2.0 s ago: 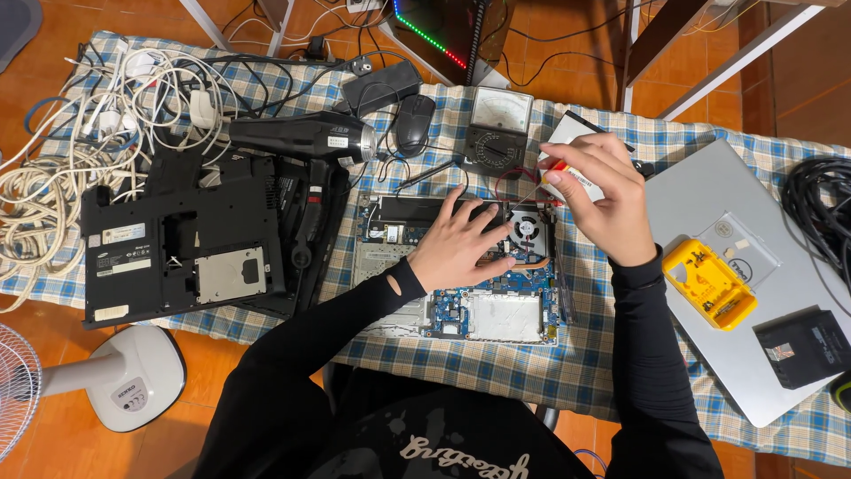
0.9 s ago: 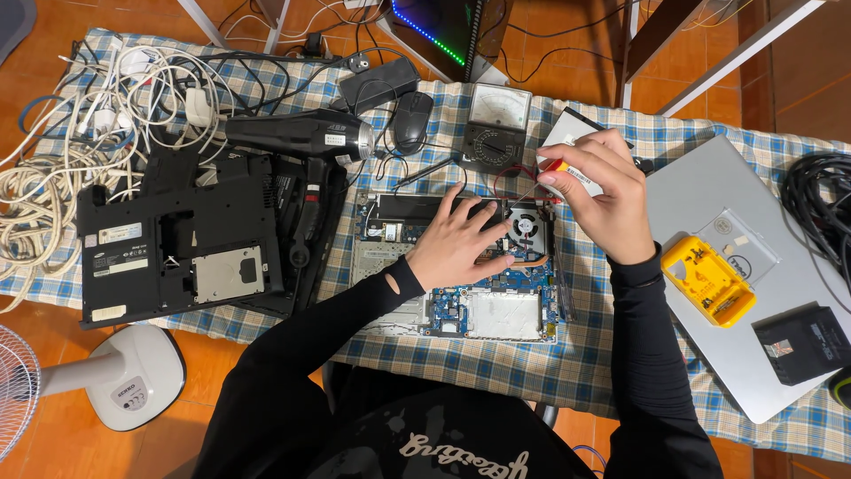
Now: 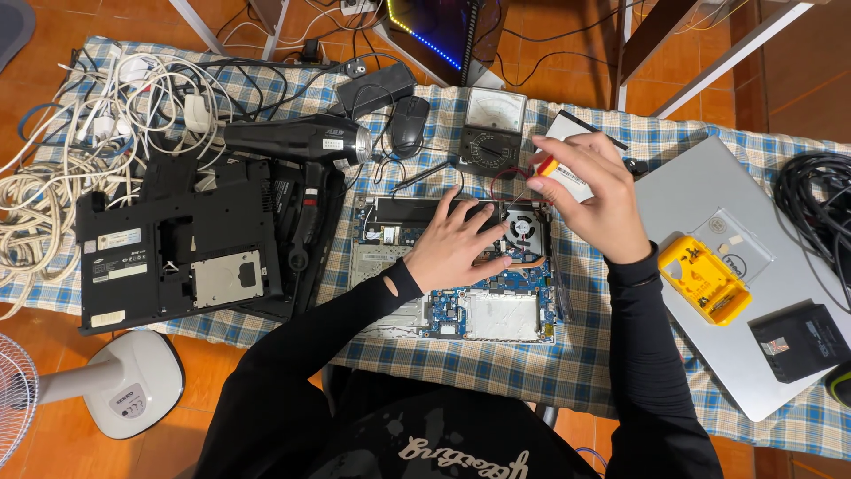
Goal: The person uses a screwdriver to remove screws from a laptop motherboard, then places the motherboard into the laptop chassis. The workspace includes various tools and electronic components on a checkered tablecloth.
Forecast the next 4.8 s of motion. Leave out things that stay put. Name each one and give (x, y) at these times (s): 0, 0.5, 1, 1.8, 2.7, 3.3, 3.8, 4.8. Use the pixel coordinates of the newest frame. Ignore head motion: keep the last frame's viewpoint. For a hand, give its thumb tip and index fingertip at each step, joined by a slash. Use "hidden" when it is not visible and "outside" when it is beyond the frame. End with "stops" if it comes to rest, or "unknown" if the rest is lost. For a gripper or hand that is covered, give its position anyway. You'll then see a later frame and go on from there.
red and yellow handled screwdriver: (540, 172) (619, 162) (615, 251) (578, 303) hidden hidden hidden hidden
left hand: (507, 263)/(504, 224) (470, 277)/(455, 224) (404, 287)/(380, 255) (396, 295)/(370, 264) (394, 291)/(359, 259) (398, 297)/(363, 263) stops
right hand: (531, 181)/(537, 144) (624, 160)/(660, 121) (611, 267)/(615, 274) (574, 321)/(566, 306) (558, 317)/(561, 297) (559, 319)/(557, 301) (576, 316)/(580, 300) (524, 289)/(531, 264)

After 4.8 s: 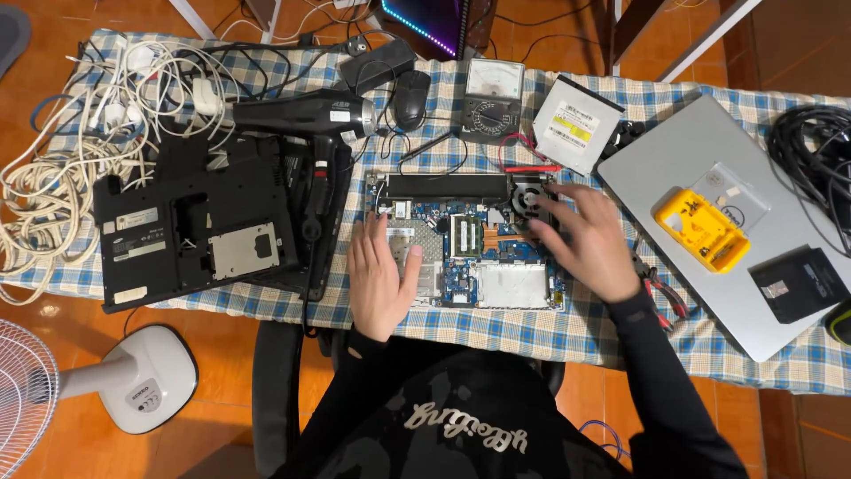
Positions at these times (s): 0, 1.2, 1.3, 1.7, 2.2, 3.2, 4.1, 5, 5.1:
left hand: (417, 251)/(381, 219) (515, 237)/(496, 195) (518, 231)/(499, 192) (513, 223)/(498, 191) (512, 214)/(502, 193) (500, 260)/(488, 219) (498, 272)/(486, 234) (415, 230)/(401, 201) (421, 231)/(407, 202)
right hand: (539, 229)/(545, 205) (542, 193)/(540, 177) (541, 194)/(539, 179) (537, 195)/(535, 183) (532, 200)/(530, 187) (517, 222)/(519, 212) (523, 222)/(526, 211) (525, 213)/(527, 201) (525, 212)/(527, 201)

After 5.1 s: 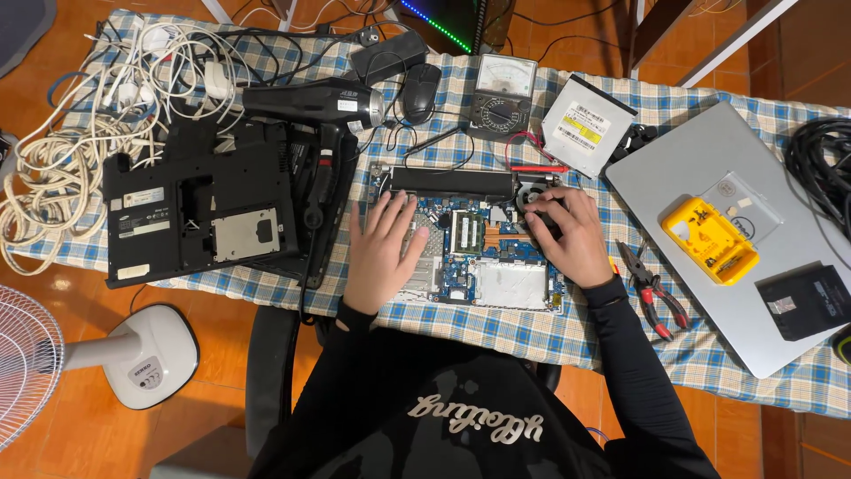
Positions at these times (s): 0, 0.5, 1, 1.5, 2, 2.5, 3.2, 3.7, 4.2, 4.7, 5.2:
black laptop bottom cover: (201, 206) (201, 206) (201, 206) (201, 206) (201, 206) (201, 217) (198, 204) (146, 204) (387, 215) (508, 232) (487, 247)
left hand: (423, 232)/(411, 202) (409, 224)/(400, 199) (400, 222)/(385, 197) (403, 207)/(389, 196) (354, 214)/(328, 183) (158, 202)/(116, 209) (74, 227)/(98, 230) outside/(25, 248) (242, 233)/(270, 221) (397, 239)/(391, 220) (404, 258)/(386, 238)
right hand: (529, 218)/(531, 207) (530, 215)/(530, 205) (537, 209)/(534, 198) (536, 210)/(532, 196) (532, 211)/(529, 198) (532, 214)/(529, 199) (550, 211)/(546, 197) (540, 216)/(536, 199) (553, 278)/(525, 240) (593, 274)/(618, 250) (570, 273)/(595, 251)

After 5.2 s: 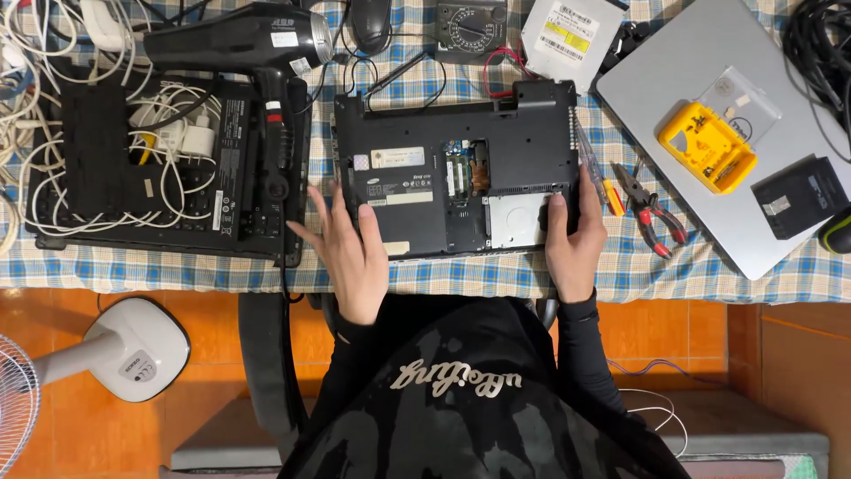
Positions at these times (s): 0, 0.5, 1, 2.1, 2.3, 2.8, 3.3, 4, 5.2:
black laptop bottom cover: (460, 176) (452, 176) (454, 172) (454, 151) (456, 142) (453, 136) (450, 143) (441, 159) (426, 169)
left hand: (365, 209)/(339, 185) (360, 210)/(332, 190) (365, 205)/(332, 183) (406, 152)/(371, 102) (417, 148)/(375, 94) (422, 161)/(378, 116) (435, 178)/(401, 131) (396, 166)/(342, 129) (359, 121)/(334, 96)
right hand: (555, 198)/(583, 166) (546, 199)/(569, 171) (545, 197)/(570, 165) (506, 133)/(520, 84) (504, 128)/(522, 76) (483, 154)/(507, 101) (478, 174)/(498, 124) (495, 181)/(517, 130) (491, 145)/(496, 107)

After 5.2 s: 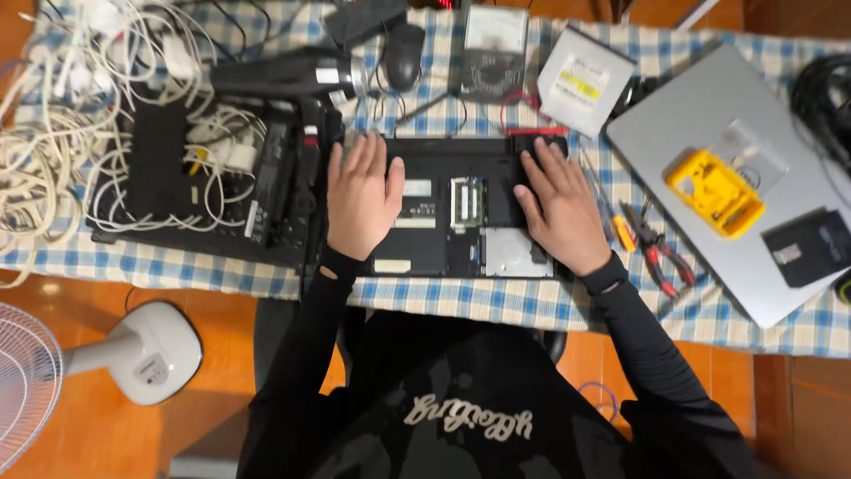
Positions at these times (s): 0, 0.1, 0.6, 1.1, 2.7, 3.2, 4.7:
left hand: (398, 160)/(377, 137) (397, 163)/(379, 145) (414, 176)/(378, 143) (420, 189)/(382, 154) (425, 183)/(386, 147) unknown
right hand: (520, 189)/(527, 155) (517, 188)/(523, 156) (519, 168)/(524, 150) (520, 166)/(526, 137) unknown

